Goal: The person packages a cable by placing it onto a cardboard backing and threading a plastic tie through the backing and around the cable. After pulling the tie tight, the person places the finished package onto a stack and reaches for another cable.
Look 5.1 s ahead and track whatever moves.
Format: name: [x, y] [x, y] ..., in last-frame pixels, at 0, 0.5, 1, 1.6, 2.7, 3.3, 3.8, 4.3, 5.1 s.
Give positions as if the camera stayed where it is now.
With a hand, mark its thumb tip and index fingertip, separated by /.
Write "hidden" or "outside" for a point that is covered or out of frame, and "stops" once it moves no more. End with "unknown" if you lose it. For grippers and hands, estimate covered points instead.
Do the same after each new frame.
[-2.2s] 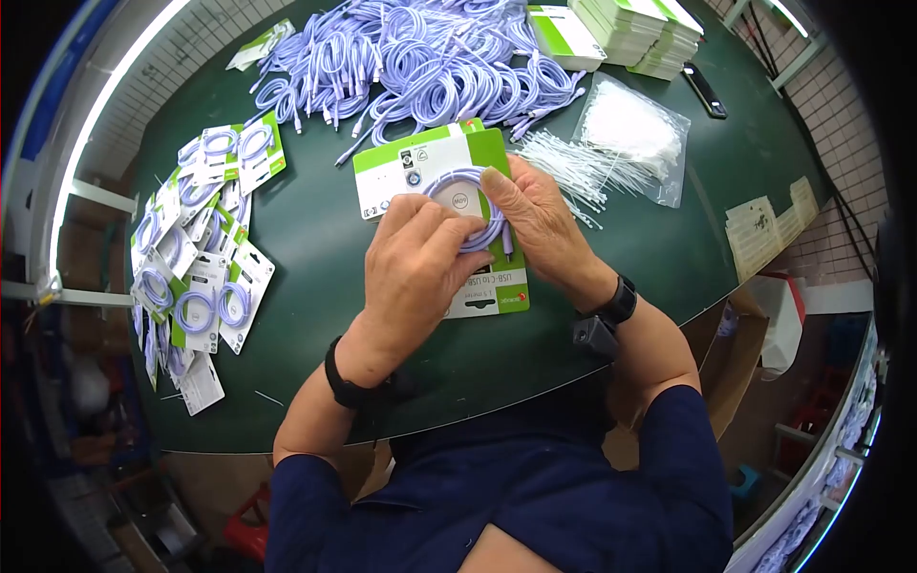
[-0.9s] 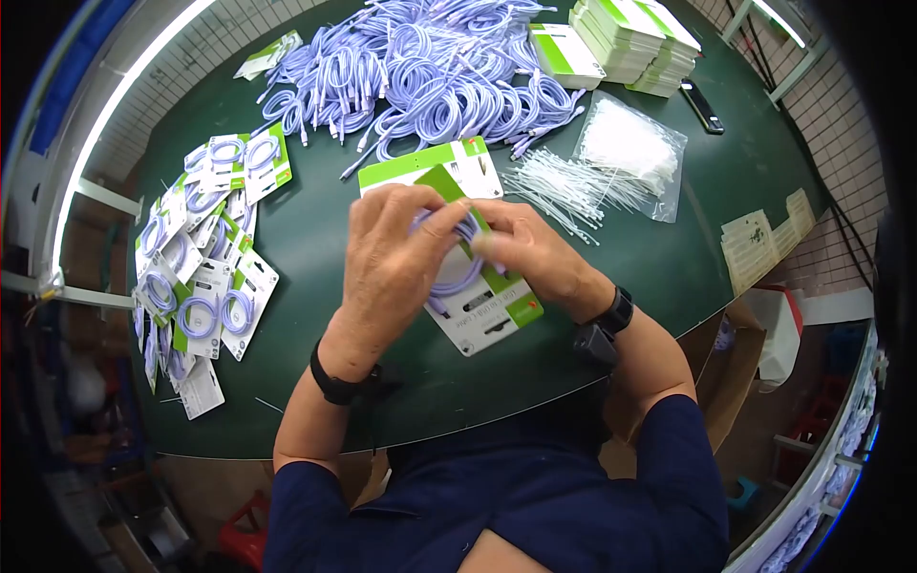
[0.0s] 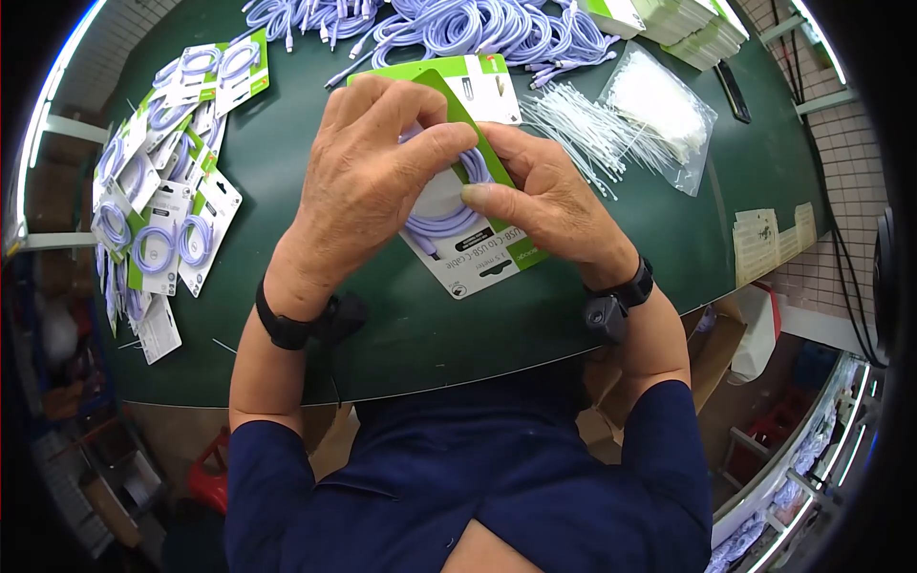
green and white card with purple cable attached: [453, 191] [450, 177] [467, 139] [469, 127] [451, 148] [458, 153] [471, 223] [436, 123] [401, 120]
left hand: [442, 161]/[464, 140] [435, 142]/[445, 115] [485, 183]/[482, 158] [471, 176]/[467, 155] [436, 143]/[430, 110] [439, 138]/[434, 112] [474, 222]/[469, 194] [429, 149]/[401, 83] [379, 130]/[388, 85]
right hand: [460, 205]/[439, 144] [466, 159]/[443, 143] [495, 129]/[476, 110] [494, 123]/[486, 99] [483, 134]/[507, 115] [497, 122]/[513, 112] [503, 180]/[493, 121] [499, 173]/[488, 129] [456, 190]/[459, 148]

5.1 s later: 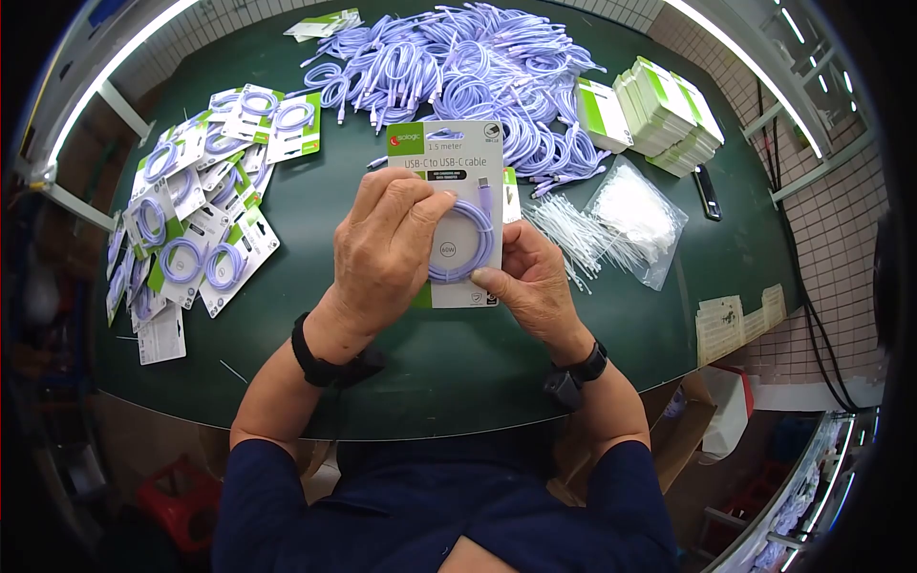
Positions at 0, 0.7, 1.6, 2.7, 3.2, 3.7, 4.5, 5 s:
green and white card with purple cable attached: [446, 218] [457, 206] [464, 208] [430, 244] [437, 232] [443, 224] [458, 238] [454, 233]
left hand: [429, 222]/[446, 194] [441, 212]/[456, 208] [441, 243]/[434, 191] [414, 306]/[433, 297] [443, 255]/[468, 219] [446, 248]/[470, 216] [461, 243]/[458, 222] [448, 230]/[454, 214]
right hand: [475, 274]/[480, 244] [496, 248]/[489, 234] [482, 255]/[478, 219] [477, 294]/[456, 250] [463, 282]/[460, 247] [467, 275]/[467, 245] [493, 225]/[483, 212] [493, 234]/[480, 229]

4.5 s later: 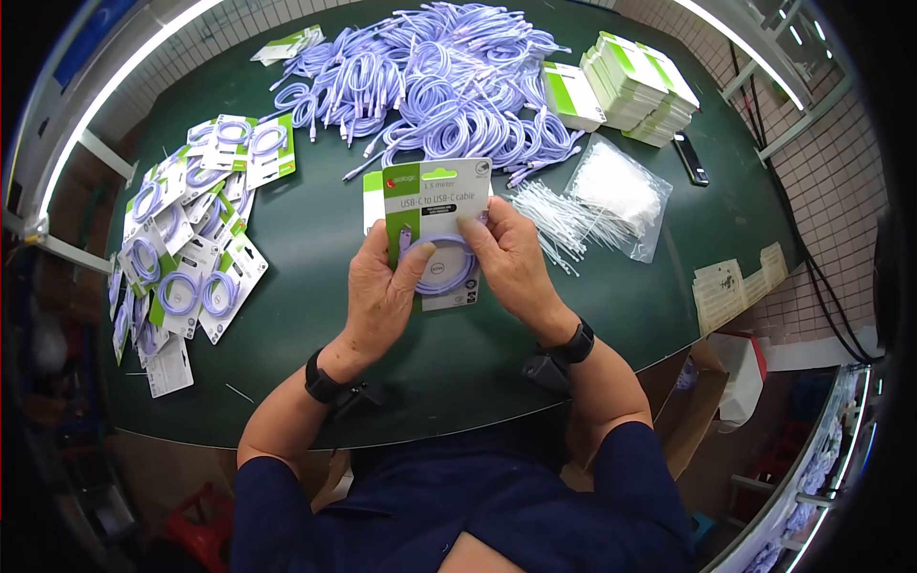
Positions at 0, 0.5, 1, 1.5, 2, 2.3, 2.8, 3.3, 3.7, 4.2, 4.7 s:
green and white card with purple cable attached: [438, 238] [435, 233] [447, 227] [459, 220] [327, 159] [233, 146] stops
coiled purple cable: hidden hidden hidden hidden hidden hidden hidden [396, 76] [427, 244] [427, 267] [469, 208]
left hand: [430, 243]/[427, 223] [417, 232]/[423, 215] [427, 225]/[436, 207] [433, 284]/[434, 273] [290, 205]/[304, 196] [222, 189]/[222, 184] [411, 132]/[409, 120] [410, 90]/[395, 89] [403, 192]/[425, 204] [419, 235]/[434, 227] [407, 248]/[415, 207]
right hand: [462, 221]/[452, 209] [464, 229]/[452, 226] [469, 234]/[459, 210] [467, 226]/[468, 205] [456, 232]/[451, 216] [444, 260]/[440, 253] [447, 255]/[441, 249] [455, 251]/[448, 245] [484, 233]/[462, 234] [460, 249]/[443, 256] [510, 197]/[477, 204]

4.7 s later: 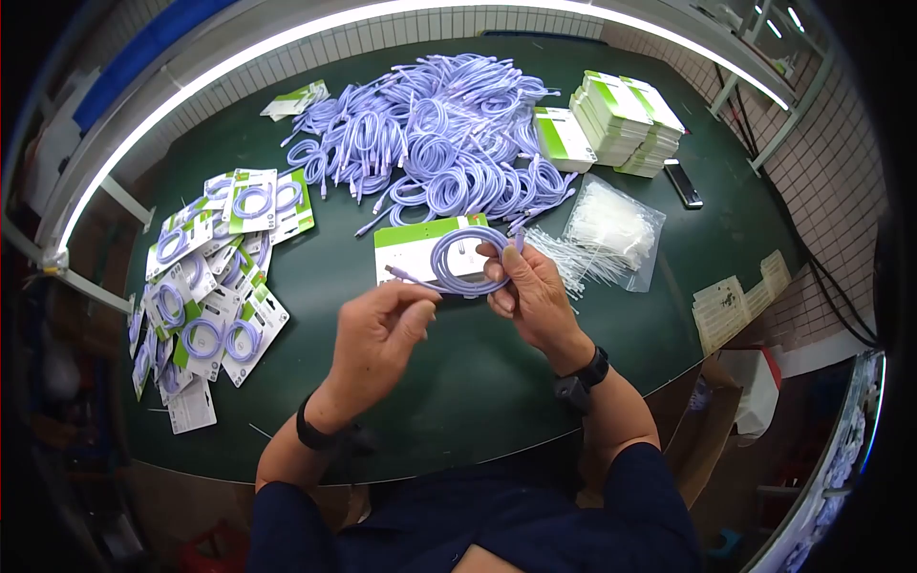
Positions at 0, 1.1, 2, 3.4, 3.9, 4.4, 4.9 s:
coiled purple cable: [468, 262] [436, 306] [435, 325] [453, 289] [440, 293] [435, 313] [457, 344]
left hand: [416, 301]/[421, 264] [413, 276]/[438, 268] [442, 314]/[452, 284] [481, 323]/[490, 268] [459, 334]/[467, 318] [454, 353]/[472, 348] [445, 362]/[467, 358]
right hand: [505, 249]/[476, 257] [469, 275]/[436, 279] [453, 315]/[457, 341] [475, 281]/[469, 265] [478, 317]/[457, 277] [464, 345]/[463, 328] [474, 382]/[468, 348]

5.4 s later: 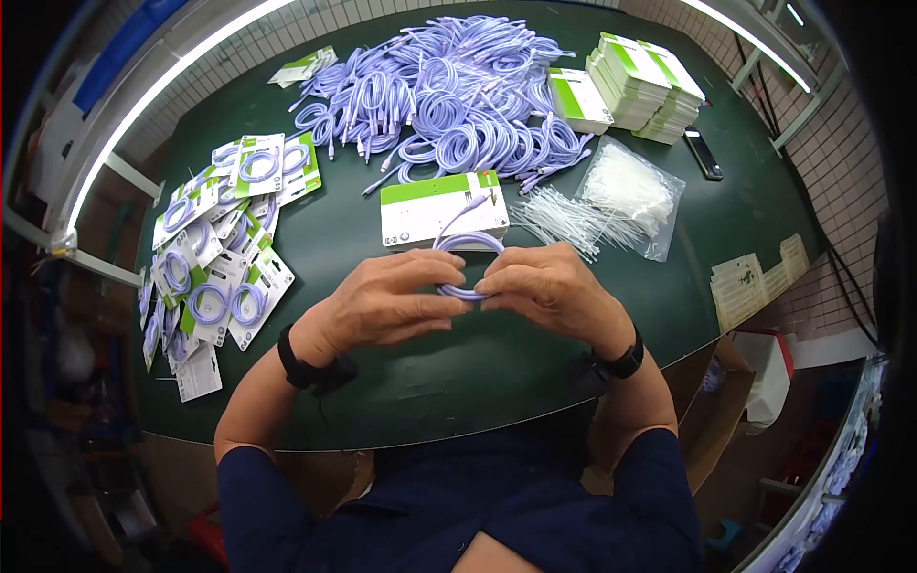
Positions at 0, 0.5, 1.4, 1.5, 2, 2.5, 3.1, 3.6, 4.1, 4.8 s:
coiled purple cable: [470, 265] [508, 208] [449, 251] [454, 241] [432, 297] [438, 272] [436, 264] [435, 267] [440, 262] [431, 252]
green and white backing card: [443, 206] [450, 206] [454, 298] [454, 296] [424, 330] [435, 284] [436, 275] [435, 273] [440, 268] [436, 260]
left hand: [446, 317]/[465, 305] [446, 244]/[444, 173] [439, 307]/[434, 304] [444, 307]/[438, 298] [413, 325]/[435, 322] [433, 310]/[443, 285] [429, 263]/[426, 241] [424, 263]/[429, 256] [436, 266]/[433, 251] [422, 254]/[420, 241]
right hand: [487, 308]/[484, 290] [517, 243]/[514, 227] [459, 283]/[457, 269] [460, 276]/[461, 261] [452, 324]/[446, 318] [462, 307]/[449, 293] [451, 310]/[441, 289] [441, 309]/[438, 292] [449, 302]/[445, 286] [467, 272]/[464, 256]

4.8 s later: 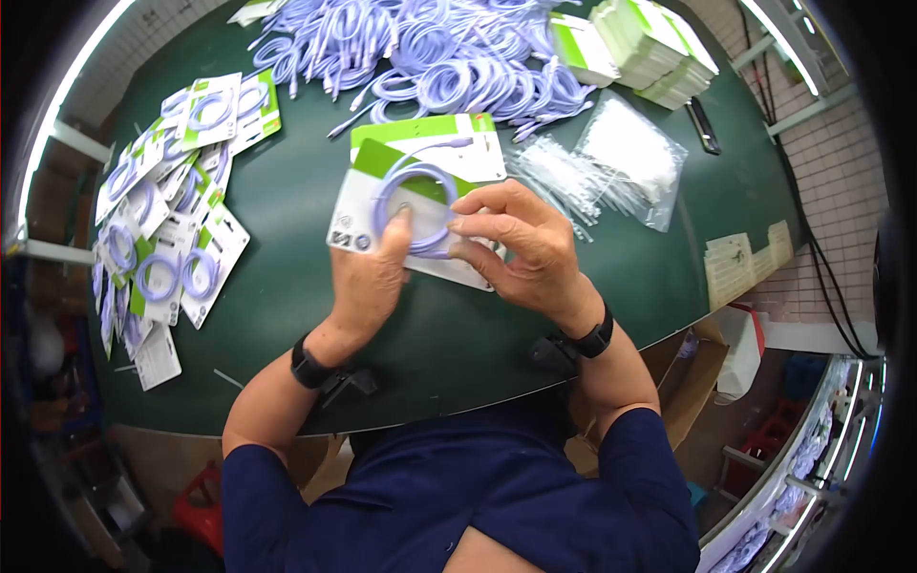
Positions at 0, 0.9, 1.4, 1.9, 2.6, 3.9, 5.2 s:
coiled purple cable: [417, 209] [386, 183] [484, 304] [495, 313] [549, 380] [540, 379] [480, 347]
green and white backing card: [421, 218] [406, 190] [479, 293] [488, 302] [495, 348] [473, 360] [455, 348]
white plastic zip tie: hidden hidden [585, 158] [558, 183] [534, 219] [506, 280] [464, 284]
left hand: [406, 211]/[401, 194] [376, 188]/[367, 173] [463, 306]/[462, 274] [479, 321]/[487, 284] [458, 355]/[486, 340] [449, 356]/[476, 341] [449, 326]/[473, 316]
right hand: [462, 236]/[462, 217] [552, 185]/[559, 184] [582, 154]/[581, 151] [567, 169]/[566, 166] [530, 190]/[521, 180] [474, 294]/[472, 280] [470, 317]/[465, 297]

